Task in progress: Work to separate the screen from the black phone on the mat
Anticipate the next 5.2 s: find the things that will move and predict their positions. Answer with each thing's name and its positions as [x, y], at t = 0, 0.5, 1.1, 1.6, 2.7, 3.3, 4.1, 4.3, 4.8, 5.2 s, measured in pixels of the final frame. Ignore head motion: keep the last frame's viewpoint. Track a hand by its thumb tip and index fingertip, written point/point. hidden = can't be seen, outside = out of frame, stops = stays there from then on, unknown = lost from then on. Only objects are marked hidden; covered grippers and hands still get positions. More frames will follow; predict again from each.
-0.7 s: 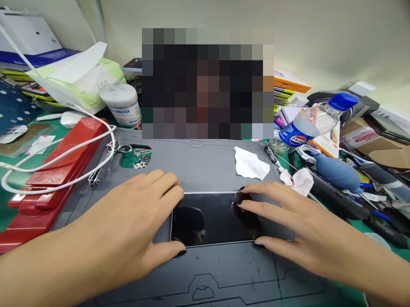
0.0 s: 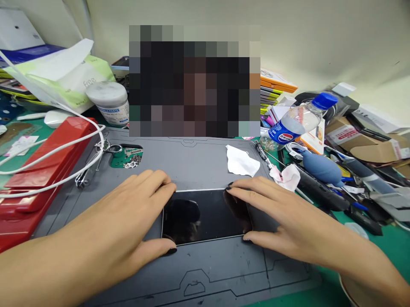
small white cleaning cloth: [242, 162] [242, 162] [243, 161] [235, 186] [247, 189] [251, 189] stops
left hand: [165, 226]/[176, 199] [161, 227]/[174, 199] [159, 229]/[173, 197] [163, 226]/[175, 205] [171, 235]/[170, 222] [196, 256]/[191, 220] [170, 244]/[170, 220] [188, 248]/[191, 212] [164, 261]/[188, 222] [160, 268]/[191, 222]
right hand: [243, 221]/[225, 194] [250, 218]/[240, 194] [262, 181]/[247, 175] unknown

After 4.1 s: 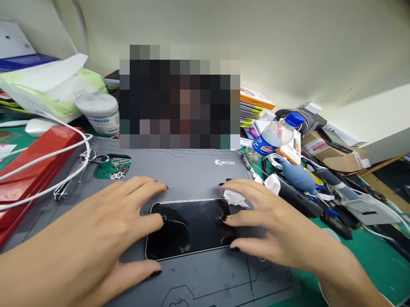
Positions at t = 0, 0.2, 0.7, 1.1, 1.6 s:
left hand: [152, 258]/[154, 231] [171, 260]/[176, 222] [144, 277]/[172, 232] [139, 286]/[175, 232] [140, 283]/[176, 233]
right hand: [226, 235]/[225, 225] [224, 235]/[224, 224] [217, 246]/[211, 225] [211, 251]/[204, 224] [208, 263]/[199, 229]

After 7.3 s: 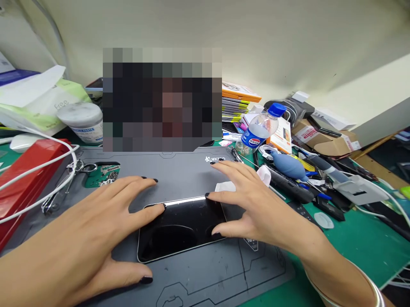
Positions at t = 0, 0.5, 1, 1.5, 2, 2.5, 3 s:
small white cleaning cloth: [225, 188] [225, 188] [225, 188] [225, 188] [227, 184] [229, 165] [229, 165]
left hand: [146, 255]/[160, 208] [146, 255]/[141, 231] [144, 251]/[135, 228] [147, 241]/[140, 222] [150, 252]/[150, 204] [148, 254]/[152, 207] [138, 244]/[152, 204]
right hand: [207, 227]/[207, 199] [217, 224]/[223, 208] [217, 225]/[219, 206] [209, 237]/[207, 207] [229, 208]/[225, 200] [255, 167]/[241, 171] [234, 188]/[221, 186]

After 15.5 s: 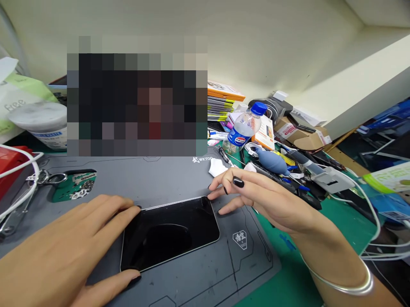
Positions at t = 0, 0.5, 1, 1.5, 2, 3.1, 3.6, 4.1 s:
right hand: [224, 183]/[231, 199] [234, 170]/[234, 191] [249, 190]/[238, 188] [213, 229]/[194, 212] [209, 231]/[186, 222] unknown

